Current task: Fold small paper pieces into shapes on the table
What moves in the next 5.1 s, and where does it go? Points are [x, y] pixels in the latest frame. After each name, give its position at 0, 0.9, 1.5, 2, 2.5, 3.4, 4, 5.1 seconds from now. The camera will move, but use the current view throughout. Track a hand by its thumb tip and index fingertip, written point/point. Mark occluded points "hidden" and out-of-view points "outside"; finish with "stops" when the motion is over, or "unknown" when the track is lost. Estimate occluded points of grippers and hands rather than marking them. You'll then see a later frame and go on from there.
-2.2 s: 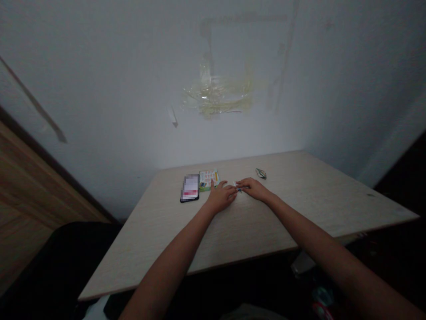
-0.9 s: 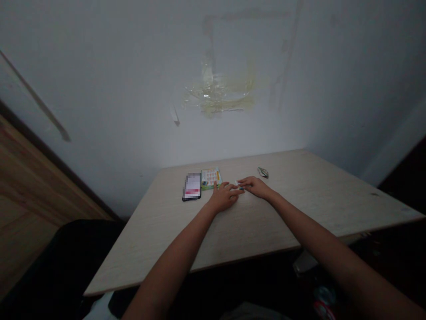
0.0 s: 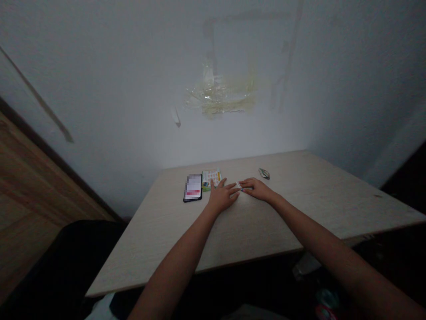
left hand: [239, 194]/[241, 190] [235, 188]/[237, 182] [236, 193]/[238, 186] [237, 193]/[238, 188] [238, 194]/[238, 188] [235, 192]/[236, 189] [234, 188]/[235, 188] [238, 185]/[239, 186]
right hand: [242, 191]/[238, 188] [244, 191]/[239, 188] [244, 190]/[241, 189] [246, 188]/[241, 188] [247, 188]/[241, 188] [246, 190]/[243, 187] [244, 187]/[242, 187] [241, 182]/[243, 183]

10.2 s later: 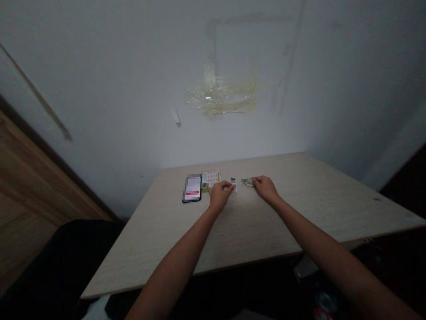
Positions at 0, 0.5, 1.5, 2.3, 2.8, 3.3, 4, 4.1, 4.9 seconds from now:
stack of folded paper pieces: [248, 182] [245, 188] [240, 185] stops
right hand: [253, 180]/[251, 181] [247, 185]/[250, 187] [243, 184]/[245, 186] [242, 185]/[240, 181] [240, 187]/[239, 181] [240, 191]/[237, 183] [240, 191]/[238, 184] [241, 189]/[239, 184] [244, 191]/[242, 181]

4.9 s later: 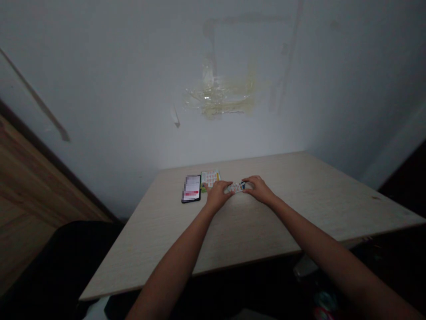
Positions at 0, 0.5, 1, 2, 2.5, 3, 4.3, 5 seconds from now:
stack of folded paper pieces: [239, 187] [239, 187] [240, 189] [239, 190] [239, 190] [239, 190] [259, 175] [259, 175]
left hand: [233, 192]/[233, 183] [232, 193]/[234, 185] [233, 194]/[236, 188] [233, 192]/[234, 190] stops
right hand: [244, 191]/[242, 180] [243, 191]/[239, 182] [244, 191]/[241, 185] [243, 192]/[239, 186] [243, 191]/[240, 186] [243, 191]/[239, 186] [260, 177]/[259, 180] [261, 177]/[259, 179]

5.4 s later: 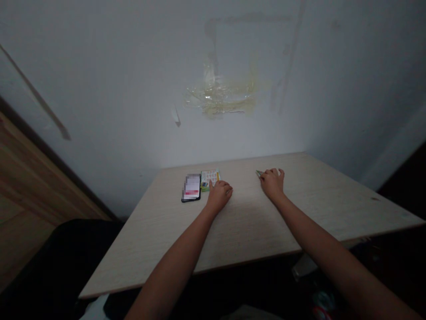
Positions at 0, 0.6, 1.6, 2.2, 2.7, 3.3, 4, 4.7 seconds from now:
colorful printed paper sheet: [210, 179] [210, 179] [212, 177] [213, 177] [224, 182] [233, 184] [238, 186] [238, 187]
left hand: [232, 190]/[233, 191] [223, 185]/[221, 181] [224, 185]/[221, 186] [222, 183]/[223, 185] [234, 186]/[233, 187] [230, 184]/[230, 182] [227, 187]/[225, 186] [233, 192]/[234, 188]
right hand: [262, 177]/[259, 178] [243, 189]/[239, 185] [243, 189]/[240, 186] [243, 189]/[240, 186] [243, 190]/[237, 182] [246, 187]/[240, 185] [248, 186]/[246, 186] [244, 193]/[241, 186]

